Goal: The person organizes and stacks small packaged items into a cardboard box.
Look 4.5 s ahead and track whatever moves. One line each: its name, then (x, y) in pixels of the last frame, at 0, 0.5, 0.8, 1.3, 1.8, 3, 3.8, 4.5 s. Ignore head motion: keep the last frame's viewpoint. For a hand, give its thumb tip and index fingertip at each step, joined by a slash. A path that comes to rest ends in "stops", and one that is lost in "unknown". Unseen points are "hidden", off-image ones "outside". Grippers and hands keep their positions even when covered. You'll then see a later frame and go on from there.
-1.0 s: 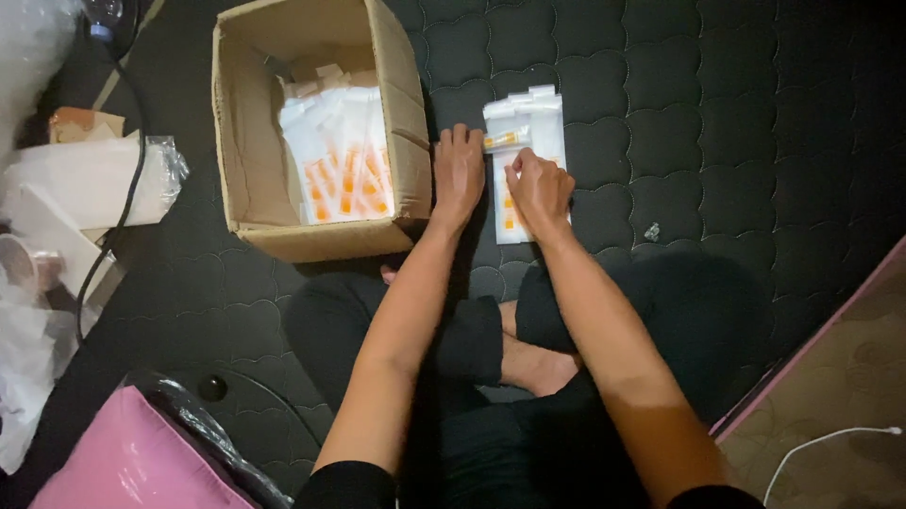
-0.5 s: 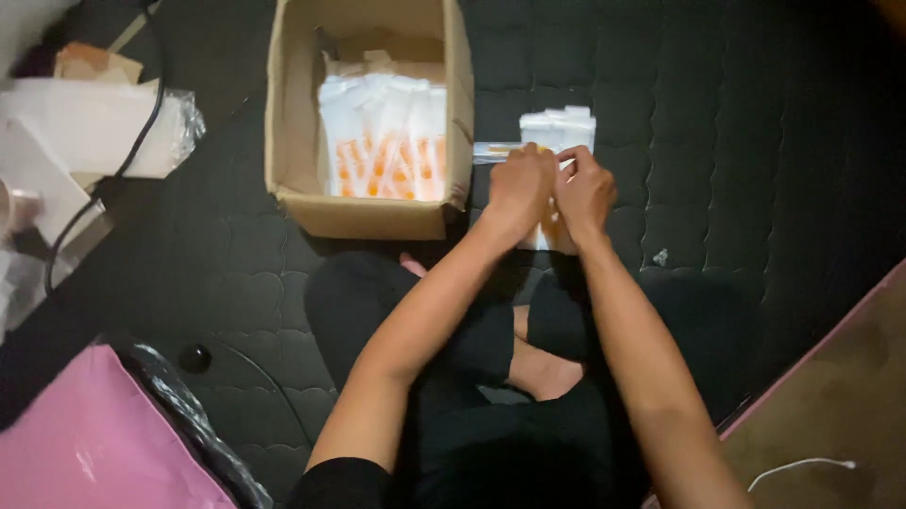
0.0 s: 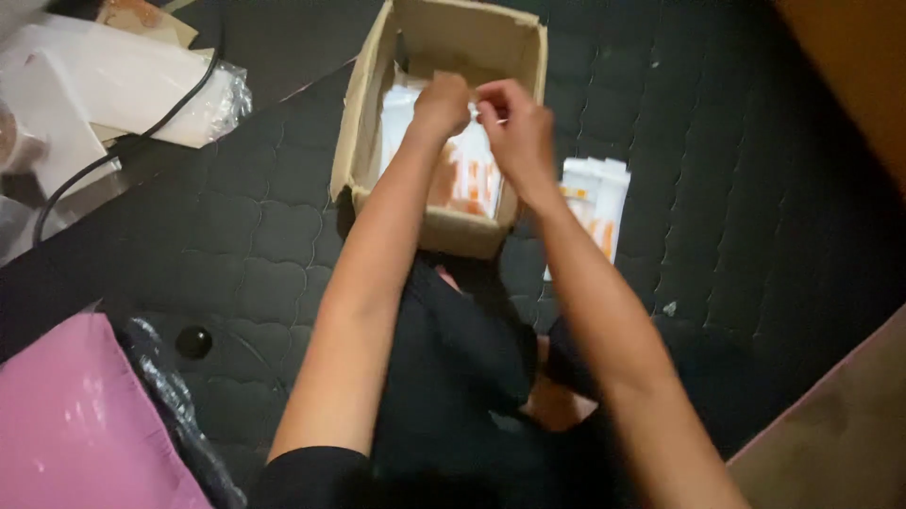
clear plastic packet with orange print: (467, 153) (459, 163) (453, 145) (478, 118) (503, 219) (583, 315) stops
left hand: (451, 115)/(454, 111) (438, 120)/(436, 119) (440, 124)/(432, 122) (451, 62)/(452, 69) (504, 199)/(495, 199) (527, 298)/(523, 295) stops
right hand: (483, 108)/(481, 95) (456, 144)/(469, 138) (458, 114)/(464, 118) (459, 82)/(456, 86) (501, 227)/(509, 233) (649, 340)/(645, 332) (656, 336)/(653, 326) (654, 333)/(655, 324)

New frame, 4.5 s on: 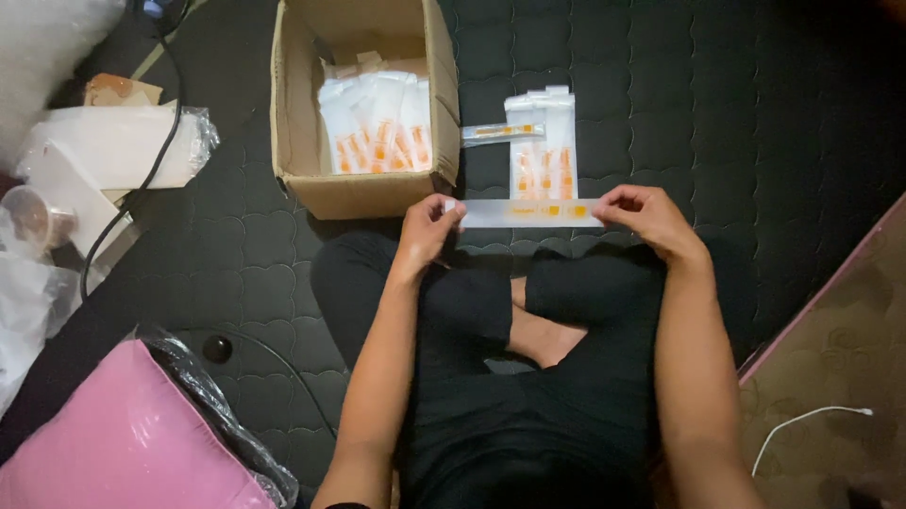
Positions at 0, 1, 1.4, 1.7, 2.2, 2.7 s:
clear plastic packet with orange print: (525, 213) (521, 218) (514, 228) stops
left hand: (463, 214)/(463, 213) (526, 170)/(524, 167) (514, 159)/(510, 159) (517, 162)/(513, 163) stops
right hand: (597, 215)/(597, 207) (526, 206)/(530, 201) (513, 274)/(515, 263) (511, 280)/(512, 268) stops

